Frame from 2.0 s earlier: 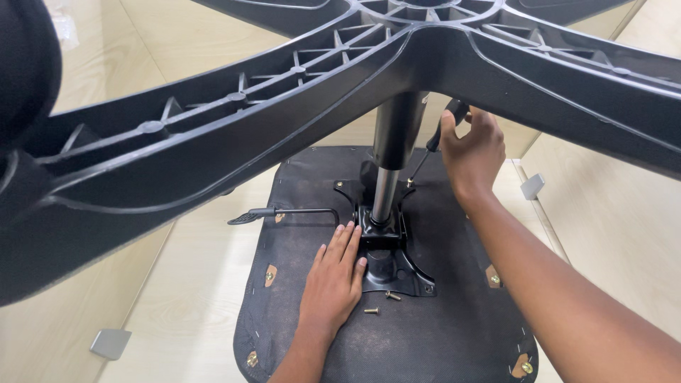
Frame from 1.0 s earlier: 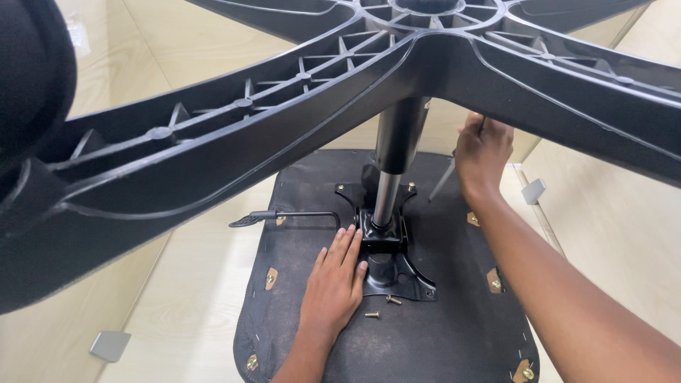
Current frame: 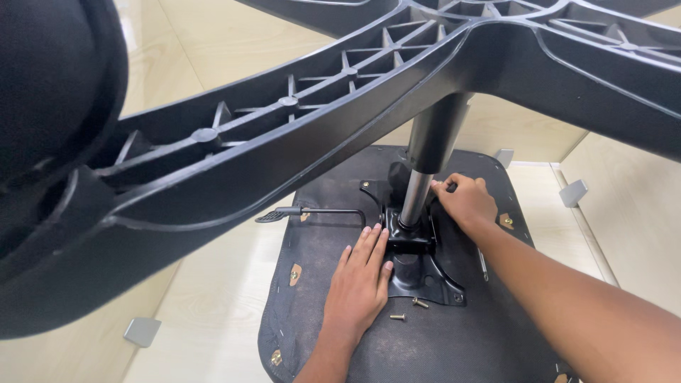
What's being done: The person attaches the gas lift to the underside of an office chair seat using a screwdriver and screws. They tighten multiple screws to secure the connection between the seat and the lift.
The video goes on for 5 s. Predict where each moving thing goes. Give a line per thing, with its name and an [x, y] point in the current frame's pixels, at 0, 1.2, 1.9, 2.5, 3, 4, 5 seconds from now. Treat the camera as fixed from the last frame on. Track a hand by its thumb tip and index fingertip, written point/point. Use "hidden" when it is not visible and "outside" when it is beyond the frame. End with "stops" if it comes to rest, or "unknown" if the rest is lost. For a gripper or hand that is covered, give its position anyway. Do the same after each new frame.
right hand: [433, 184]/[446, 192] [439, 179]/[448, 178] [434, 180]/[448, 174] [437, 180]/[445, 177] [440, 181]/[444, 177] [437, 180]/[443, 175] [438, 179]/[448, 177]

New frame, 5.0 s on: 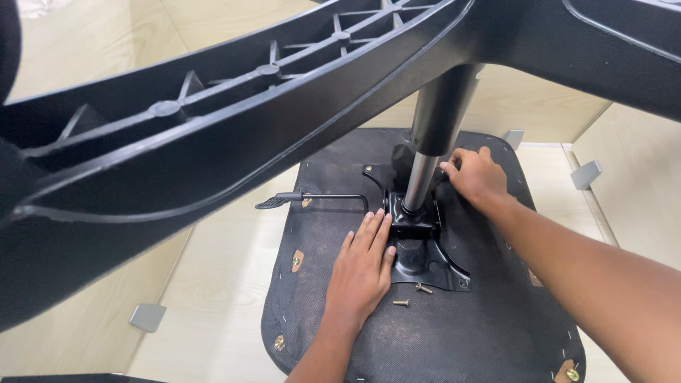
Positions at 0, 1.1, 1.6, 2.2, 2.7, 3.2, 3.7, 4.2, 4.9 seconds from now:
right hand: [443, 165]/[454, 163] [443, 165]/[448, 159] [442, 171]/[451, 161] [445, 167]/[441, 159] [447, 165]/[447, 160] [443, 170]/[450, 162] [447, 166]/[448, 158] [443, 163]/[444, 160] [435, 166]/[451, 157]

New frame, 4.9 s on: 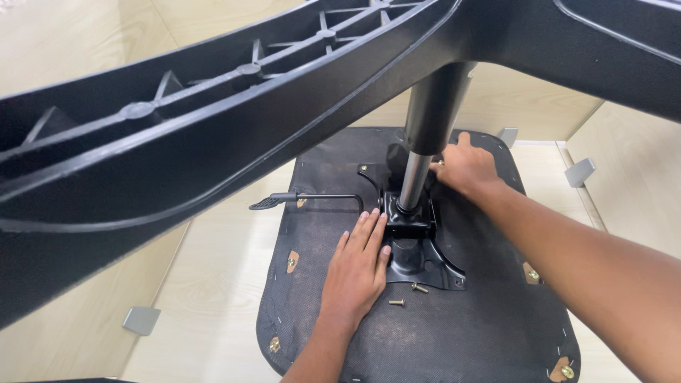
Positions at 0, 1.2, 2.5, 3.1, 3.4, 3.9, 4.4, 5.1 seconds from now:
black-handled screwdriver: hidden hidden hidden [454, 239] [441, 259] [437, 263] [439, 262] [394, 231]
brass screw: [438, 163] [438, 162] [434, 156] [418, 255] [410, 276] [409, 283] [407, 289] hidden
left hand: [387, 247]/[382, 214] [386, 248]/[381, 214] [385, 248]/[379, 215] [394, 258]/[391, 239] [406, 279]/[396, 265] [400, 284]/[399, 275] [395, 280]/[390, 265] [424, 260]/[404, 230]
right hand: [431, 166]/[447, 157] [439, 164]/[442, 156] [447, 151]/[449, 150] [428, 254]/[436, 250] [420, 280]/[425, 271] [415, 293]/[418, 276] [411, 301]/[415, 281] [387, 246]/[393, 200]

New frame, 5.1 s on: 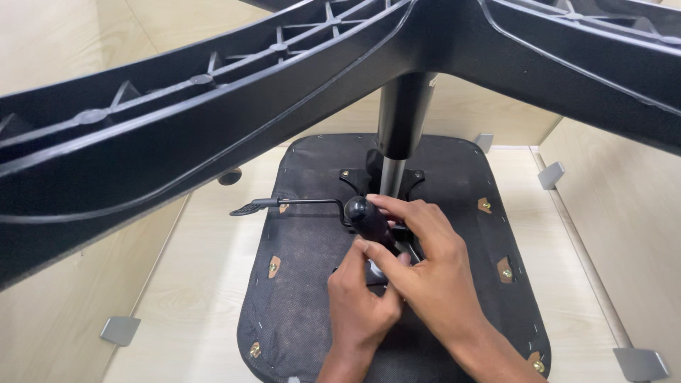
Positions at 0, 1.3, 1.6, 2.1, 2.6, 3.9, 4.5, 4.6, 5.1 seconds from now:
black-handled screwdriver: [375, 230] [306, 144] [311, 145] [310, 144] [309, 142] [335, 133] stops
left hand: [404, 258]/[385, 229] [323, 140]/[301, 136] [325, 142]/[306, 140] [326, 141]/[307, 138] [325, 140]/[305, 138] [343, 103]/[322, 113] [331, 101]/[321, 102] [347, 96]/[318, 97] [341, 107]/[322, 116]
right hand: [366, 244]/[372, 200] [396, 266]/[416, 236] stops

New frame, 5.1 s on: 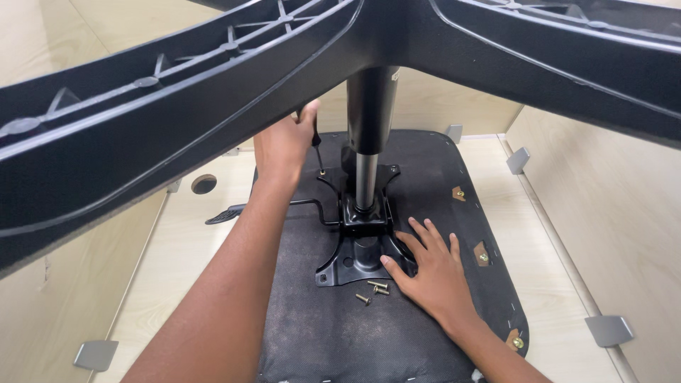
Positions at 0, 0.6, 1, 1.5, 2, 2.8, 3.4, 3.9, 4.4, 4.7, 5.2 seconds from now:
left hand: [314, 110]/[297, 119] [305, 107]/[295, 117] [295, 103]/[291, 103] [300, 101]/[294, 103] [307, 99]/[296, 107] [314, 111]/[304, 109] [312, 117]/[300, 110] [318, 119]/[302, 137] [309, 112]/[309, 105] [319, 115]/[315, 104] [324, 117]/[311, 114]

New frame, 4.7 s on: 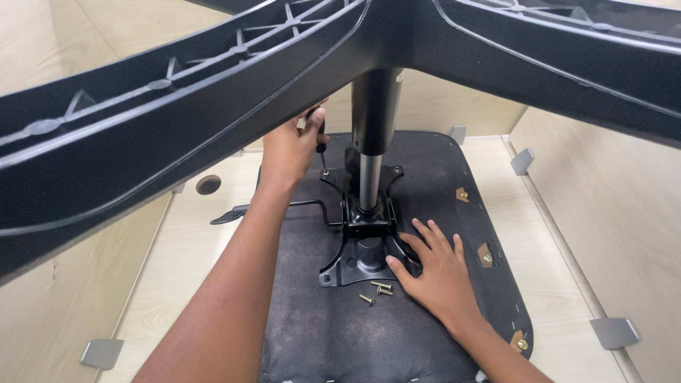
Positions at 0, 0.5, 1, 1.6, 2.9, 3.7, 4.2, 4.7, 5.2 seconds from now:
left hand: [323, 115]/[320, 104] [329, 117]/[316, 114] [334, 123]/[314, 117] [330, 125]/[324, 105] [329, 125]/[319, 111] [328, 121]/[313, 115] [316, 116]/[315, 105] [317, 113]/[318, 103] [332, 115]/[316, 114]

